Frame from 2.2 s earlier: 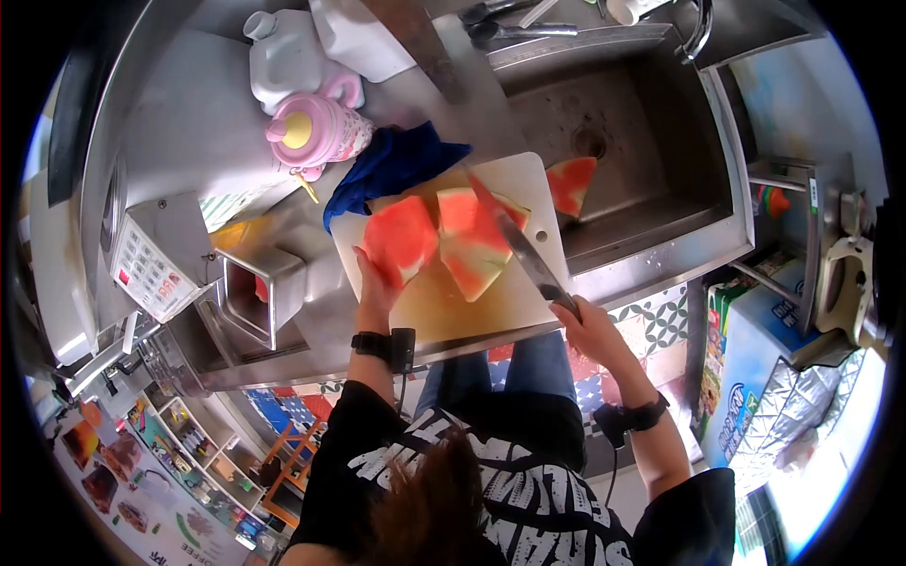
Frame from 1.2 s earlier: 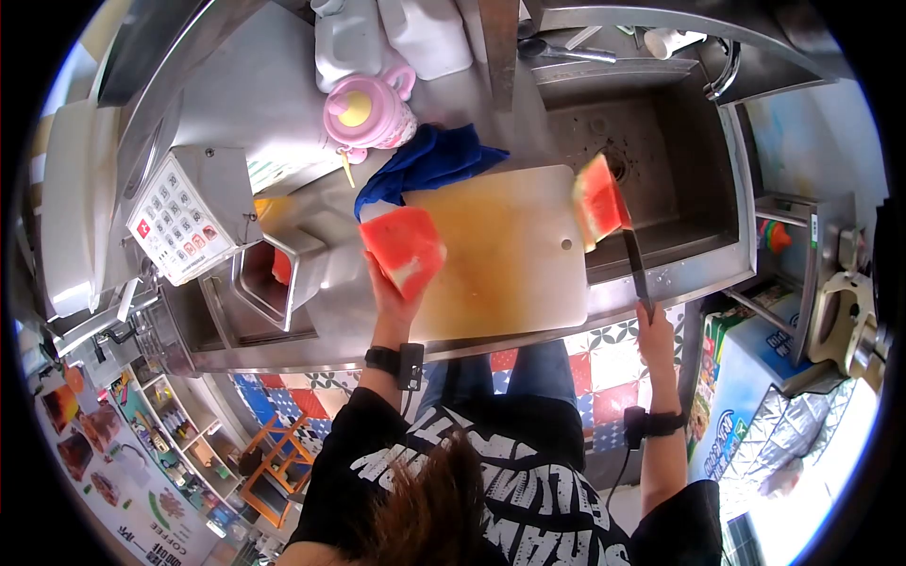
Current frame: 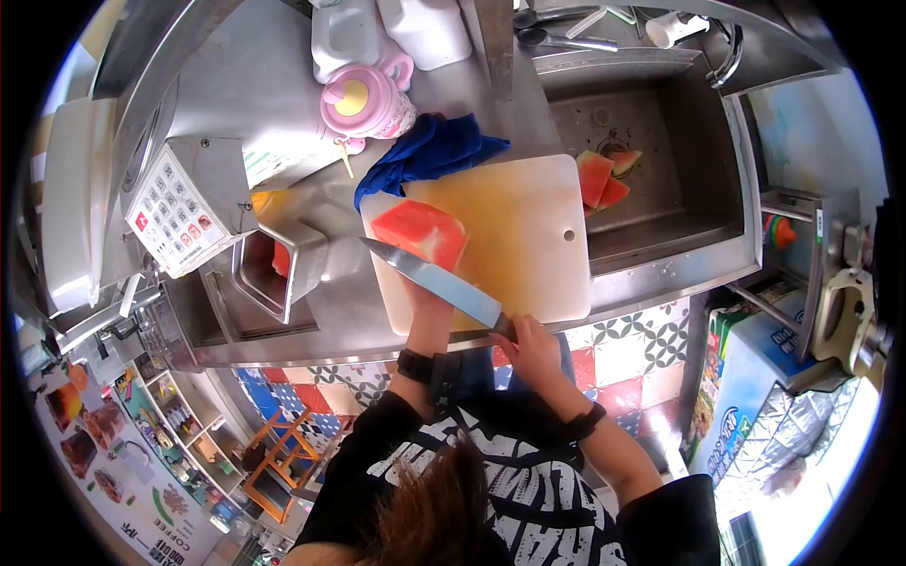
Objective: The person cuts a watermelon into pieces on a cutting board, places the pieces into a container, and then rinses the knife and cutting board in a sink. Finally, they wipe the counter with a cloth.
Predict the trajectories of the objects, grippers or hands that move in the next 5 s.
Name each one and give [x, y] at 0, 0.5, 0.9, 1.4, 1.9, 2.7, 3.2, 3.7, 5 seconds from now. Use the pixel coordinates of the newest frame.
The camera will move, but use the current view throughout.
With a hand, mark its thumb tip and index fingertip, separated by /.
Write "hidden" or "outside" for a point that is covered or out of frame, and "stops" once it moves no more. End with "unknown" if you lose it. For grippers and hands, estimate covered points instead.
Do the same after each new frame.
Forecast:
large kitchen knife: [446, 287] [446, 283] [437, 277] [441, 271] [432, 258] [631, 242] [612, 249] [583, 253] [575, 263]
peeled watermelon chunk: [420, 236] [420, 232] [418, 229] [418, 225] [426, 223] [431, 216] [472, 216] [496, 273] [465, 298]
left hand: [396, 248]/[408, 223] [394, 245]/[410, 220] [390, 244]/[411, 219] [376, 228]/[402, 216] [392, 217]/[408, 210] [404, 221]/[394, 199] [475, 244]/[460, 203] [494, 307]/[514, 301] [488, 255]/[487, 236]
right hand: [494, 336]/[514, 322] [491, 331]/[511, 320] [482, 329]/[502, 319] [491, 318]/[510, 305] [474, 309]/[490, 293] [626, 278]/[611, 290] [612, 291]/[598, 311] [588, 306]/[584, 322] [581, 320]/[574, 334]

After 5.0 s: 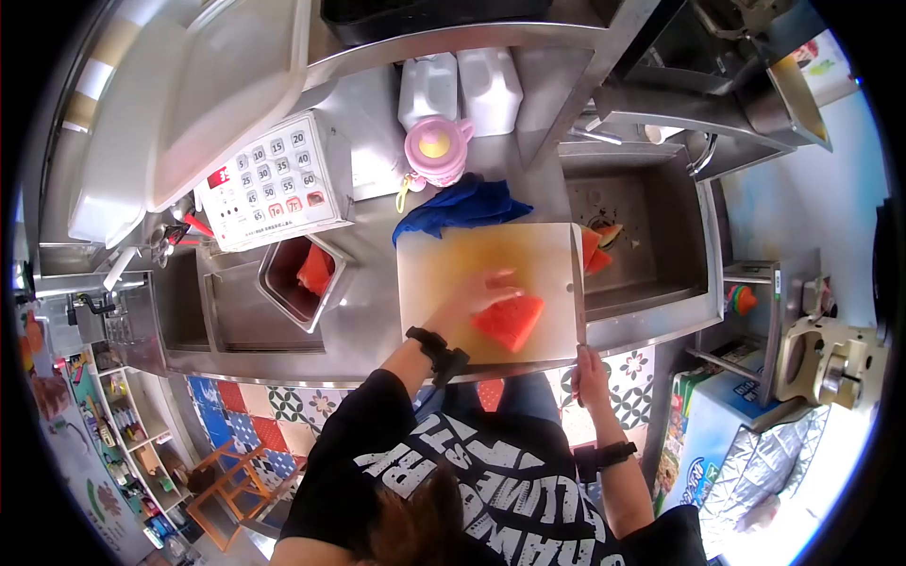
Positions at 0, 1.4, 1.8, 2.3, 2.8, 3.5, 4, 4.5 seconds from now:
large kitchen knife: [579, 304] [574, 310] [562, 314] [578, 304] [574, 328] [565, 329] [544, 310] [535, 308]
peeled watermelon chunk: [510, 321] [510, 321] [501, 311] [543, 282] [547, 285] [552, 289] [539, 288] [522, 300]
left hand: [517, 290]/[513, 277] [377, 290]/[352, 260] [500, 348]/[475, 291] [537, 314]/[522, 270] [532, 313]/[523, 286] [533, 314]/[525, 290] [526, 313]/[514, 285] [529, 277]/[510, 283]
right hand: [583, 348]/[575, 363] [568, 357]/[571, 361] [563, 367]/[564, 366] [586, 358]/[578, 367] [583, 372]/[582, 376] [569, 364]/[570, 371] [549, 351]/[551, 357] [543, 355]/[550, 358]

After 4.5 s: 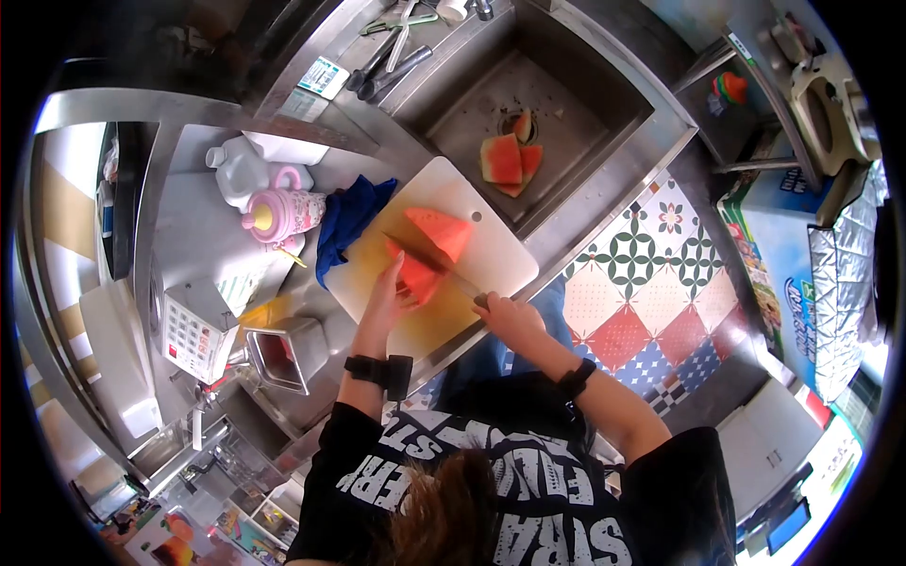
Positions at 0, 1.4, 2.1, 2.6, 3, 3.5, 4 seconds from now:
large kitchen knife: [440, 270] [434, 302] [409, 294] [385, 283] [388, 284] [399, 280] [428, 311]
peeled watermelon chunk: [415, 276] [397, 284] [396, 280] [384, 277] [392, 288] [391, 289] [378, 293]
left hand: [402, 254]/[410, 261] [380, 301]/[370, 288] [381, 300]/[372, 287] [366, 295]/[370, 284] [369, 298]/[380, 291] [366, 296]/[378, 290] [370, 311]/[358, 296]
right hand: [474, 310]/[494, 304] [466, 334]/[485, 326] [450, 328]/[472, 321] [427, 307]/[451, 300] [430, 306]/[455, 299] [441, 300]/[464, 296] [459, 338]/[471, 322]

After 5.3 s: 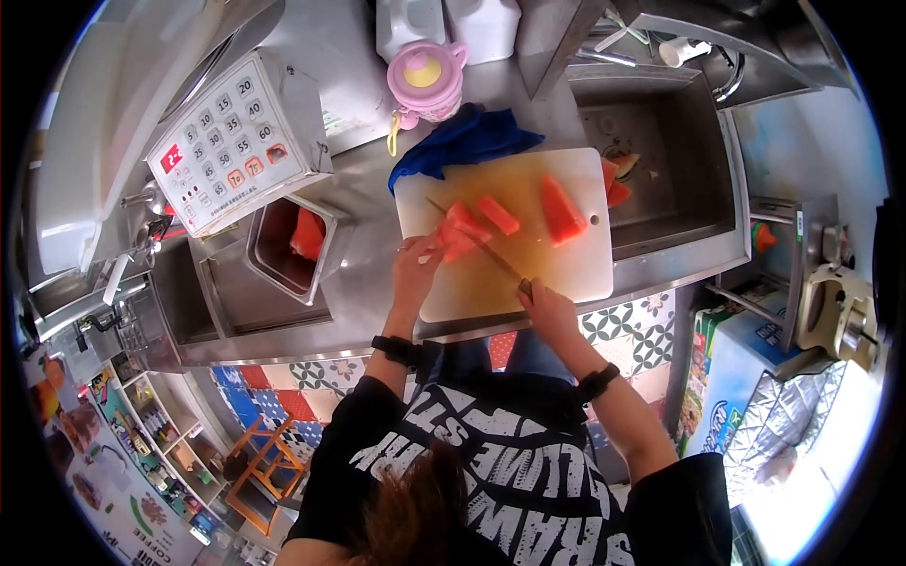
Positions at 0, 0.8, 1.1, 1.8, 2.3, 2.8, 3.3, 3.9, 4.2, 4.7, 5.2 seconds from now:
large kitchen knife: [484, 249] [468, 258] [475, 250] [466, 260] [545, 295] [534, 281] [475, 289] [475, 262] [530, 273] [572, 267] [569, 259]
peeled watermelon chunk: [459, 233] [461, 233] [459, 233] [460, 231] [464, 227] [456, 236] [424, 248] [263, 263] [268, 241] hidden hidden
thick watermelon slice: [498, 215] [498, 215] [498, 215] [498, 215] [498, 215] [498, 215] [498, 215] [498, 215] [498, 215] [499, 226] [469, 231]
left hand: [442, 250]/[437, 231] [442, 253]/[435, 251] [443, 253]/[436, 250] [441, 256]/[433, 255] [463, 221]/[434, 213] [452, 220]/[440, 211] [401, 237]/[412, 228] [234, 269]/[254, 252] [277, 239]/[264, 229] [515, 207]/[487, 200] [469, 227]/[448, 207]
right hand: [516, 293]/[535, 292] [511, 304]/[529, 301] [509, 292]/[525, 292] [496, 301]/[515, 299] [587, 333]/[594, 347] [565, 311]/[564, 326] [492, 323]/[501, 314] [502, 334]/[513, 335] [542, 346]/[549, 352] [582, 334]/[589, 338] [589, 316]/[598, 316]

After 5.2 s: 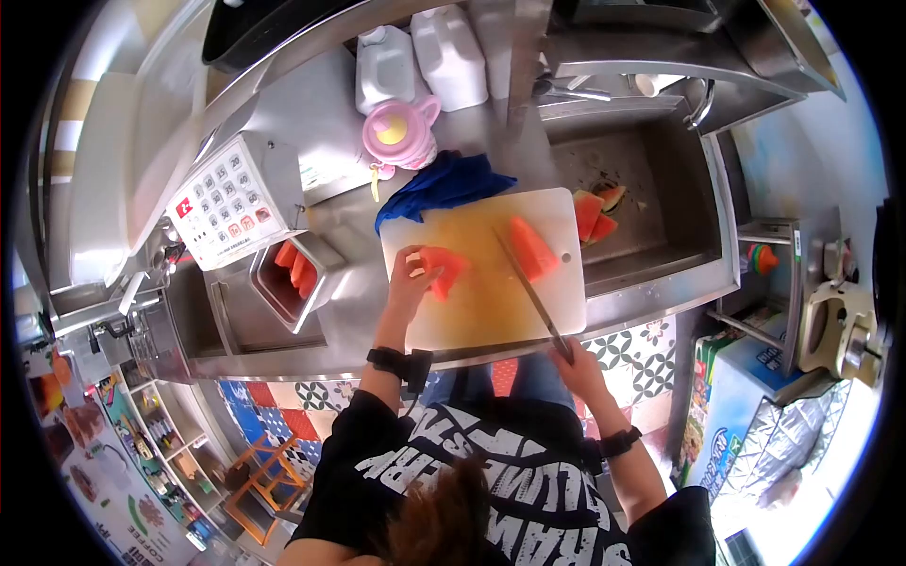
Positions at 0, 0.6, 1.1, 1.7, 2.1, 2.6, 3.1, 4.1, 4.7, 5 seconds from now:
large kitchen knife: [534, 297] [504, 305] [495, 307] [487, 292] [485, 291] [484, 288] [485, 285] [481, 290] [523, 315] [562, 296]
thick watermelon slice: [444, 270] [464, 274] [467, 272] [471, 271] [472, 271] [471, 270] [472, 270] [462, 272] [434, 283] [278, 293]
left hand: [439, 268]/[423, 249] [468, 288]/[451, 257] [455, 283]/[444, 261] [458, 278]/[454, 259] [459, 278]/[454, 259] [459, 278]/[454, 259] [462, 276]/[455, 261] [466, 268]/[447, 260] [410, 291]/[402, 281] [260, 304]/[251, 297]
right hand: [551, 351]/[563, 351] [520, 343]/[534, 341] [515, 344]/[529, 340] [518, 338]/[532, 335] [515, 339]/[530, 337] [514, 337]/[527, 335] [513, 335]/[527, 335] [514, 337]/[524, 332] [580, 363]/[583, 352] [596, 356]/[604, 340]

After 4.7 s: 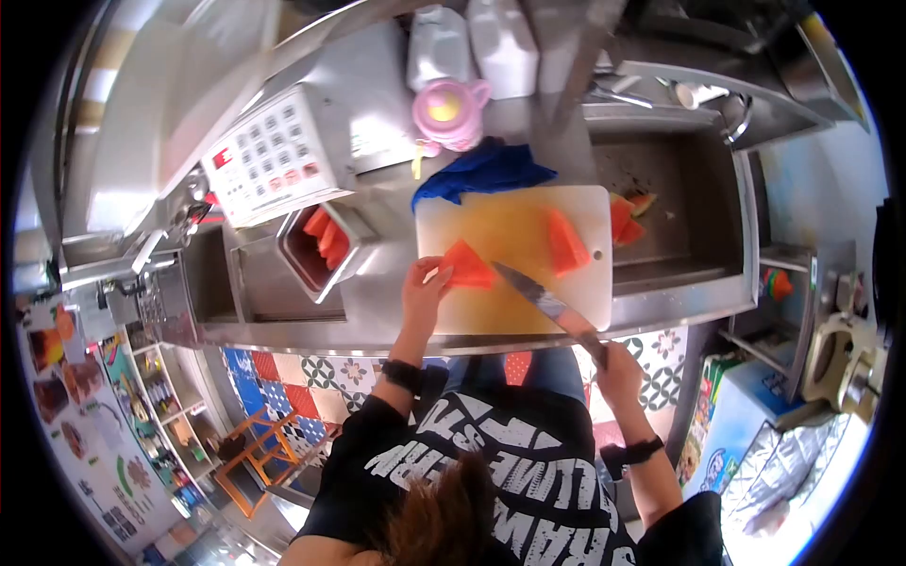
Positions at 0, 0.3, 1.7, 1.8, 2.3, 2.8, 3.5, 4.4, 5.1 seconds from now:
large kitchen knife: [552, 307] [592, 291] [620, 298] [602, 296] [584, 298] [576, 298] [570, 295] [587, 304] [543, 307]
watermelon wedge: [566, 243] [566, 243] [551, 259] [549, 266] [551, 268] [553, 268] [539, 271] [549, 269] [512, 261]
thick watermelon slice: [467, 266] [305, 260] hidden hidden hidden hidden hidden hidden hidden
left hand: [445, 270]/[436, 259] [288, 268]/[279, 260] [542, 252]/[530, 244] [539, 266]/[526, 263] [540, 269]/[529, 270] [540, 268]/[529, 271] [529, 273]/[527, 273] [550, 283]/[545, 255] [497, 271]/[496, 269]
right hand: [602, 360]/[607, 349] [619, 355]/[629, 339] [618, 359]/[617, 361] [611, 363]/[606, 366] [599, 362]/[596, 366] [588, 356]/[590, 366] [582, 343]/[586, 349] [597, 365]/[598, 369] [570, 358]/[583, 365]

